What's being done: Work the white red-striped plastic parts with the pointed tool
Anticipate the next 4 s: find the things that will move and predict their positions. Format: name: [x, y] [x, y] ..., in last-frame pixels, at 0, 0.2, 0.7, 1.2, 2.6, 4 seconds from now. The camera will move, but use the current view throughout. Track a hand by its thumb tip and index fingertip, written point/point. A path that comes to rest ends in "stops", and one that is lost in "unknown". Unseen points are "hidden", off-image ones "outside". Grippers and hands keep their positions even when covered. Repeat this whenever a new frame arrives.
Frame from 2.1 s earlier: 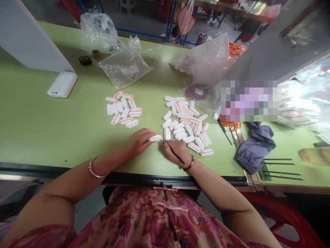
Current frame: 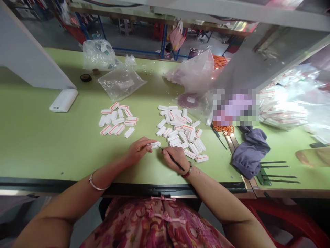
left hand: [152, 146]/[157, 143] [153, 148]/[158, 144] [154, 150]/[149, 143] [155, 151]/[152, 146] [154, 149]/[152, 145] [152, 147]/[153, 143]

